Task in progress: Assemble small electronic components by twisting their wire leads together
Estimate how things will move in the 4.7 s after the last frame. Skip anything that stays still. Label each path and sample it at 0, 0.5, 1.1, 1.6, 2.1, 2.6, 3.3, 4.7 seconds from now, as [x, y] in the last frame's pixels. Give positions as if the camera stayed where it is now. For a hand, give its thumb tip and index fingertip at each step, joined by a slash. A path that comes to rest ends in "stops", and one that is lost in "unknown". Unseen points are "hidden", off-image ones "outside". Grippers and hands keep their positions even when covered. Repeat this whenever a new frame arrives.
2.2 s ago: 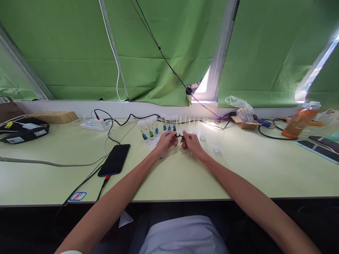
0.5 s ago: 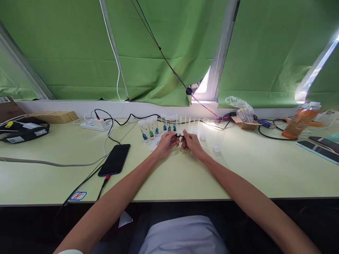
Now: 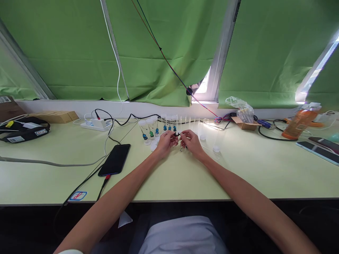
right hand: [180, 133]/[182, 134] [184, 130]/[183, 143] [180, 133]/[182, 137] [184, 130]/[182, 143] [180, 134]/[181, 137] [184, 131]/[183, 144] [181, 132]/[182, 141] [184, 130]/[183, 145]

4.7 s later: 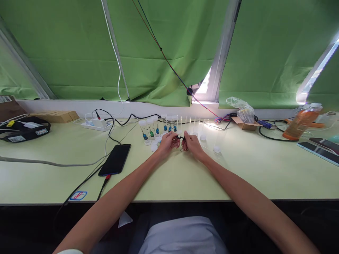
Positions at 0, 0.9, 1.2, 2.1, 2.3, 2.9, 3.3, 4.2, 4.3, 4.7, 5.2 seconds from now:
right hand: [185, 130]/[184, 145] [183, 131]/[183, 144] [184, 131]/[182, 140] [184, 130]/[184, 146] [184, 130]/[182, 142] [182, 132]/[183, 142] [185, 130]/[184, 146] [184, 131]/[183, 145] [184, 130]/[184, 146] [180, 134]/[183, 136] [182, 132]/[184, 142]

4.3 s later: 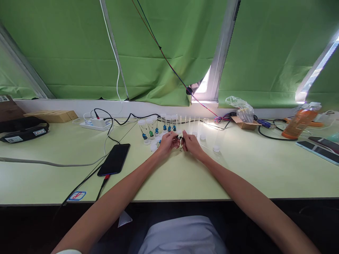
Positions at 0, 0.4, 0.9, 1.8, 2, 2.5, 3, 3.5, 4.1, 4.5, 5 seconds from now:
right hand: [184, 130]/[183, 145] [179, 133]/[182, 136] [182, 131]/[183, 142] [180, 134]/[182, 138] [181, 132]/[183, 141] [183, 130]/[181, 138] [181, 132]/[183, 142] [184, 130]/[182, 142] [181, 132]/[182, 141] [183, 130]/[182, 143] [178, 136]/[180, 136]

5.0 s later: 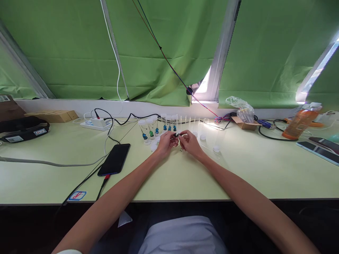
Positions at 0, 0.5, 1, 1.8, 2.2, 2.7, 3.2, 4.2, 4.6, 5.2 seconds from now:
right hand: [178, 136]/[180, 137] [179, 133]/[181, 141] [178, 136]/[180, 137] [177, 136]/[179, 137] [178, 135]/[180, 140] [177, 136]/[179, 138] [178, 135]/[181, 143] [179, 133]/[181, 143] [177, 136]/[179, 138] [179, 133]/[181, 143]

